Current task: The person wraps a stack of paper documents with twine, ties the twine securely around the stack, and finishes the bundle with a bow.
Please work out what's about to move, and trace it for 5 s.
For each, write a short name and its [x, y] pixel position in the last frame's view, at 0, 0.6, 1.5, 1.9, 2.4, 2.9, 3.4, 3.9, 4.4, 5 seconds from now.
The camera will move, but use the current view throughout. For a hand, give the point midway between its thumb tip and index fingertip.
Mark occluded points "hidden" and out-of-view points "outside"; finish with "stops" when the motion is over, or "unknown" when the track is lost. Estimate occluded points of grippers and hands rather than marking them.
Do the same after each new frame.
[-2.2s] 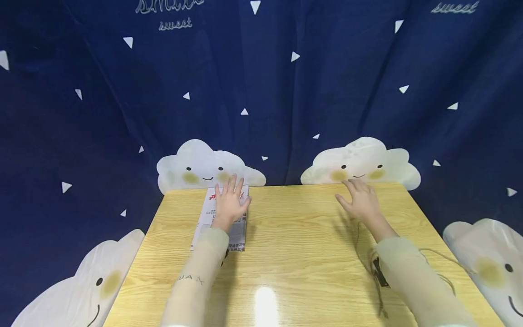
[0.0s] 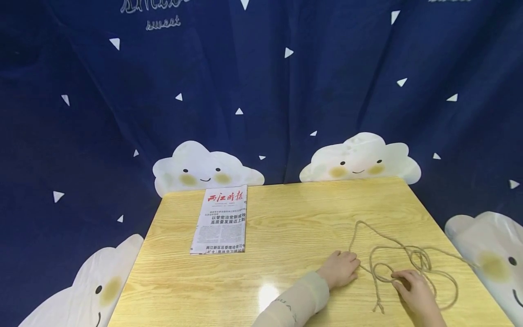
length of brown twine: [400, 261] [391, 258] [317, 252] [316, 251] [318, 249] [319, 253] [311, 250] [307, 250] stops
left hand: [360, 270] [319, 249] [227, 232] [235, 231] [297, 252] [280, 251] [220, 223] [210, 233] [290, 247] [273, 249]
right hand: [394, 279] [395, 274] [399, 260] [387, 260] [345, 246] [341, 254] [355, 252] [352, 251] [320, 251] [334, 251]

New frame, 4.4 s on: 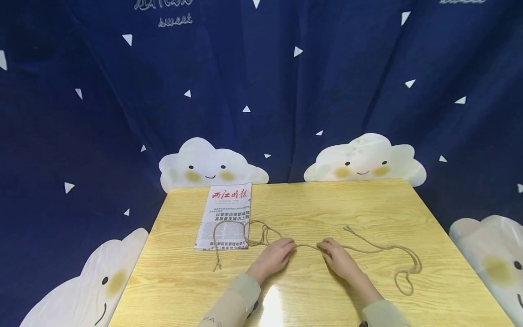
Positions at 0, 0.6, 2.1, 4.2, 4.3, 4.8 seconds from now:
length of brown twine: [308, 246] [309, 248] [308, 271] [319, 269] [319, 269] [318, 274]
left hand: [293, 245] [276, 247] [270, 251] [274, 275] [274, 274] [279, 275]
right hand: [323, 250] [338, 250] [334, 258] [404, 241] [396, 235] [377, 230]

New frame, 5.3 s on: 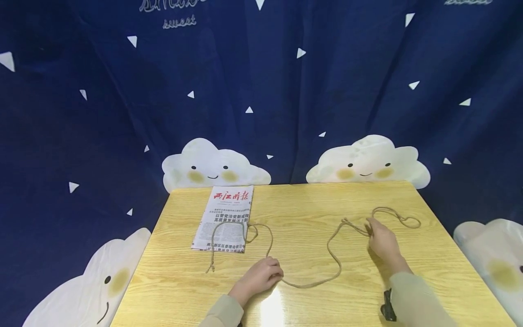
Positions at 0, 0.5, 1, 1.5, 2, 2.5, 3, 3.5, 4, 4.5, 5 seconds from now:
length of brown twine: [320, 282] [313, 283] [309, 265] [305, 270] [306, 267] [312, 264] stops
left hand: [284, 276] [270, 264] [257, 266] [248, 270] [253, 271] [239, 247] [202, 238] [196, 238] [198, 239] [203, 236] [194, 229]
right hand: [369, 227] [337, 261] [351, 264] [350, 271] [354, 268] [325, 248] [282, 229] [261, 217] [248, 225] [248, 230] [247, 232]

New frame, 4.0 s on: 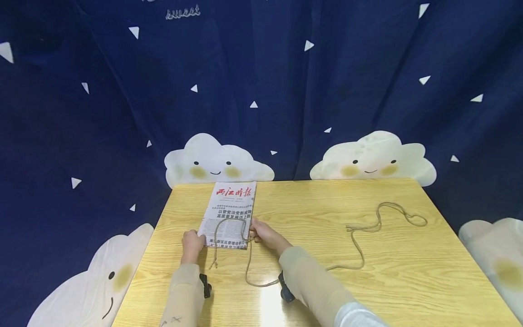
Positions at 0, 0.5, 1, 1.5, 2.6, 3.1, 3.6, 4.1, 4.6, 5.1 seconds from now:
stack of folded newspapers: [229, 214] [228, 215] [221, 207] [223, 200] [241, 179] [263, 202] [284, 219] [312, 246] [320, 267] [318, 266]
left hand: [201, 236] [206, 232] [197, 225] [194, 220] [221, 202] [242, 224] [262, 233] [288, 261] [296, 281] [290, 277]
right hand: [252, 223] [251, 227] [251, 229] [250, 214] [264, 192] [289, 212] [314, 225] [342, 251] [352, 271] [348, 266]

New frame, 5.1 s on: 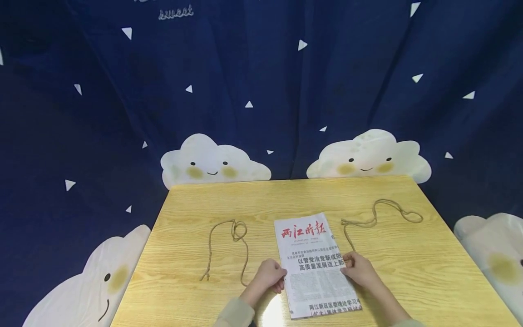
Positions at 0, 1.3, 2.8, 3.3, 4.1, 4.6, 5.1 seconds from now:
stack of folded newspapers: [315, 264] [293, 230] stops
length of brown twine: [350, 242] [350, 242] [350, 242] [329, 218] [254, 221] [277, 198] [292, 217]
left hand: [287, 276] [267, 234] [266, 228] [262, 224] [240, 202] [287, 203] [295, 226]
right hand: [345, 264] [321, 236] [317, 233] [314, 231] [315, 236] stops

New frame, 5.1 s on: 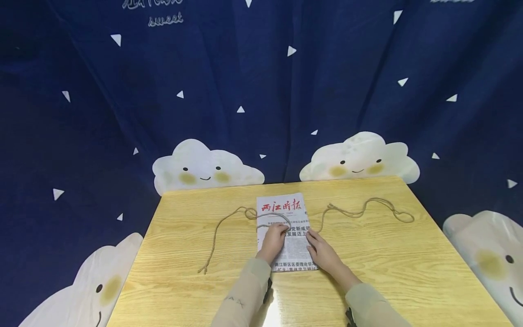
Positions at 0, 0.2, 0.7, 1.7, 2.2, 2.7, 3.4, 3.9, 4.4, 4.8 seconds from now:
length of brown twine: [286, 220] [287, 217] [287, 216] [286, 217] [291, 221] [324, 218] [336, 210] [335, 202] [326, 206] [326, 208]
left hand: [289, 229] [280, 225] [264, 229] [265, 234] stops
right hand: [309, 239] [309, 239] [309, 239] [293, 229] [302, 231] [343, 220] [379, 205] [348, 181] [328, 208] [330, 201]

